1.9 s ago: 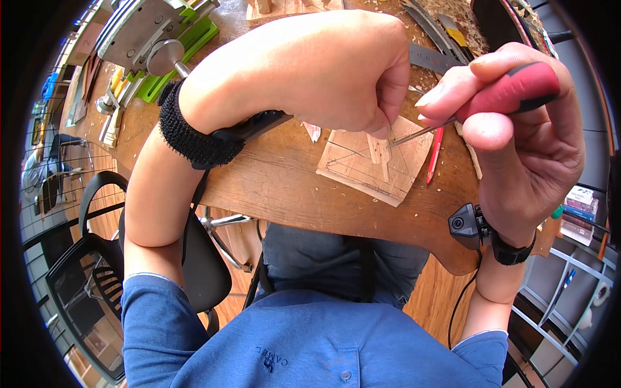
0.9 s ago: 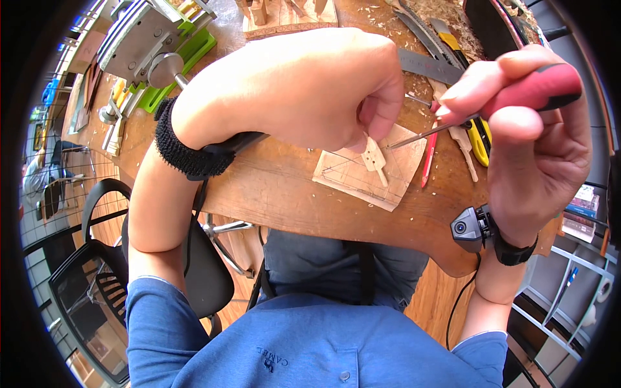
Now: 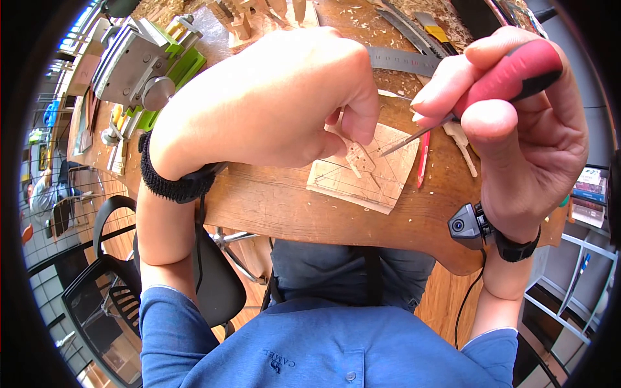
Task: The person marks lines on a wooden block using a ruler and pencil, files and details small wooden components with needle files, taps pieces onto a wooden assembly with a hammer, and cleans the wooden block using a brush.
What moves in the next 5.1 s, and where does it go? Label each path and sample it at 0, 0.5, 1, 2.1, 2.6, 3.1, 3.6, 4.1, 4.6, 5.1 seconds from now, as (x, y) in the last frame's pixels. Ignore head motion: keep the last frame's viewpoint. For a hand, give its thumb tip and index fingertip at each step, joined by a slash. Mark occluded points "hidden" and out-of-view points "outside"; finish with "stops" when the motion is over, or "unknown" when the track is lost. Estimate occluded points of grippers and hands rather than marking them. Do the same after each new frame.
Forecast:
round needle file with red and black handle: (456, 113) (449, 115) (444, 116) (465, 106) (449, 98) (454, 93) (451, 95) (448, 99) (445, 119) (451, 108)
small carved wooden piece with holes: (360, 160) (360, 162) (359, 170) (375, 167) (376, 150) (381, 153) (380, 153) (380, 154) (383, 153) (377, 156)
left hand: (328, 141)/(349, 126) (335, 155)/(353, 135) (329, 157)/(346, 140) (334, 145)/(327, 135) (333, 138)/(347, 123) (347, 148)/(356, 132) (348, 148)/(359, 138) (348, 147)/(358, 138) (356, 142)/(382, 111) (385, 142)/(385, 124)
right hand: (480, 116)/(469, 49) (463, 114)/(464, 45) (457, 112)/(459, 43) (490, 107)/(470, 38) (464, 84)/(467, 40) (451, 96)/(461, 49) (446, 97)/(460, 54) (444, 101)/(462, 50) (407, 139)/(445, 87) (416, 127)/(440, 76)

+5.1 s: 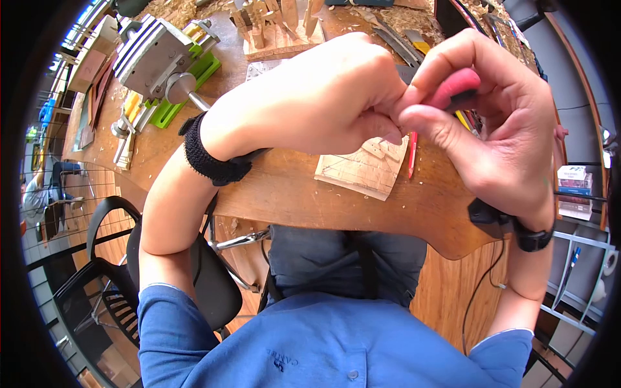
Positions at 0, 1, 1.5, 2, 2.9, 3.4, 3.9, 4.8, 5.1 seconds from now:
round needle file with red and black handle: (432, 102) (410, 125) (402, 134) (403, 123) (405, 102) (457, 11) (476, 39) (451, 41) (446, 60)
small carved wooden piece with holes: (375, 148) (375, 148) (375, 148) (375, 148) (365, 111) outside (430, 6) (424, 21) (419, 24)
left hand: (384, 134)/(384, 120) (390, 124)/(395, 107) (440, 54)/(467, 55) (545, 55)/(512, 96) unknown
right hand: (409, 116)/(425, 81) (429, 139)/(426, 137) (453, 136)/(438, 132) (453, 159)/(436, 151) (461, 99)/(441, 95) (461, 18)/(452, 13) (471, 43)/(471, 30) (468, 61)/(452, 37) (452, 82)/(432, 59)

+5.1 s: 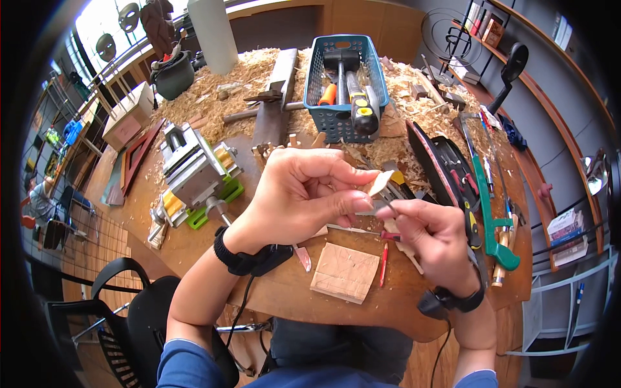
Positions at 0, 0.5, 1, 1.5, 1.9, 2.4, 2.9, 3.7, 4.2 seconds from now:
round needle file with red and black handle: (395, 210) (396, 196) (398, 201) (399, 199) (399, 199) (393, 200) (404, 182) (393, 198) (396, 196)
small carved wooden piece with holes: (380, 182) (375, 178) (371, 176) (374, 183) (363, 178) (366, 194) (356, 162) (369, 177) (367, 175)
left hand: (362, 203)/(372, 179) (365, 198)/(371, 180) (365, 199)/(370, 181) (367, 202)/(372, 186) (369, 199)/(373, 180) (371, 215)/(379, 188) (360, 173)/(371, 152) (367, 189)/(379, 147) (366, 186)/(378, 144)
right hand: (398, 225)/(385, 212) (407, 213)/(398, 199) (406, 214)/(400, 198) (416, 227)/(404, 201) (421, 214)/(406, 189) (410, 230)/(396, 197) (423, 209)/(411, 179) (415, 221)/(398, 191) (415, 214)/(403, 190)

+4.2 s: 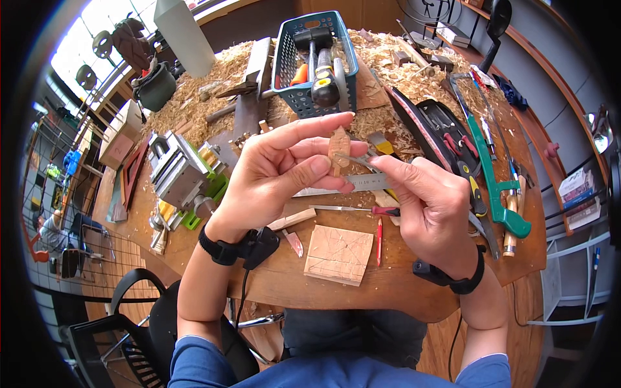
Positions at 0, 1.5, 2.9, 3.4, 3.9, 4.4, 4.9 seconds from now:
round needle file with red and black handle: (372, 167) (365, 177) (368, 172) (362, 174) (373, 171) (369, 175) (365, 180)
small carved wooden piece with holes: (339, 149) (334, 163) (338, 151) (338, 154) (334, 175) (335, 168) (336, 158)
left hand: (329, 160)/(341, 114) (334, 185)/(344, 137) (338, 173)/(344, 145) (337, 178)/(342, 158) (335, 195)/(354, 151) (331, 188)/(353, 137) (335, 184)/(341, 159)
right hand: (397, 185)/(376, 159) (390, 191)/(375, 181) (387, 181)/(370, 170) (381, 188)/(363, 178) (385, 182)/(371, 169) (384, 181)/(371, 169) (380, 186)/(367, 177)

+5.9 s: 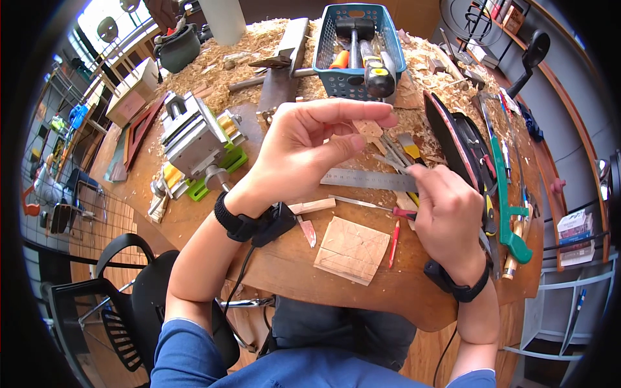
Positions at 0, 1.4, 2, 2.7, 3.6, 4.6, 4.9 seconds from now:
round needle file with red and black handle: (405, 169) (390, 199) (407, 206) (426, 213) hidden (399, 230) (399, 230)
small carved wooden piece with holes: (369, 130) (388, 178) (368, 187) (349, 198) (285, 178) (362, 256) (368, 250)
flat needle file with red and black handle: (386, 209) (386, 209) (386, 209) (386, 209) (383, 207) (400, 266) (398, 265)
left hand: (366, 142)/(385, 113) (381, 171)/(394, 159) (360, 187)/(399, 179) (343, 206)/(359, 172) (267, 190)/(296, 178) (350, 254)/(383, 248) (354, 251)/(381, 250)
right hand: (424, 186)/(417, 171) (398, 193)/(392, 198) (393, 194)/(389, 199) (451, 229)/(448, 232) (396, 216)/(398, 210) (430, 282)/(404, 262) (425, 280)/(402, 261)

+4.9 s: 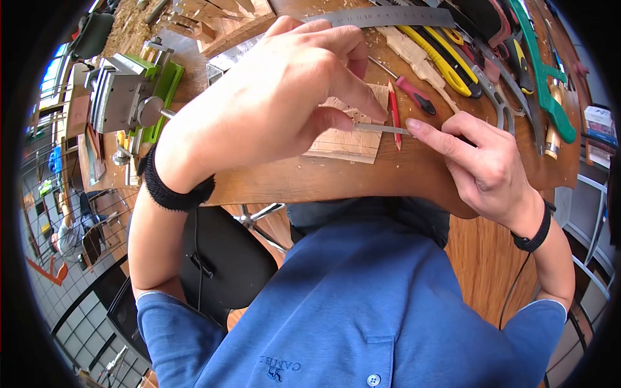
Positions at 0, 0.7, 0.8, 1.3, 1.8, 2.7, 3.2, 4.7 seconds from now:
small carved wooden piece with holes: (357, 116) (344, 103) (345, 102) (343, 112) (342, 113) (343, 111) (342, 113) (350, 118)
flat needle file with red and black handle: (409, 132) (413, 128) (410, 128) (405, 126) (403, 123) (380, 123) (398, 122) (383, 119)
left hand: (336, 122)/(377, 112) (336, 116)/(370, 104) (337, 117)/(371, 105) (339, 142)/(370, 86) (332, 139)/(338, 87) (335, 139)/(339, 97) (335, 136)/(340, 96) (333, 132)/(373, 49)
right hand: (454, 150)/(414, 125) (462, 151)/(419, 123) (461, 155)/(419, 124) (460, 155)/(413, 121) (459, 152)/(411, 120) (431, 154)/(389, 122) (455, 146)/(405, 117) (437, 161)/(392, 118)

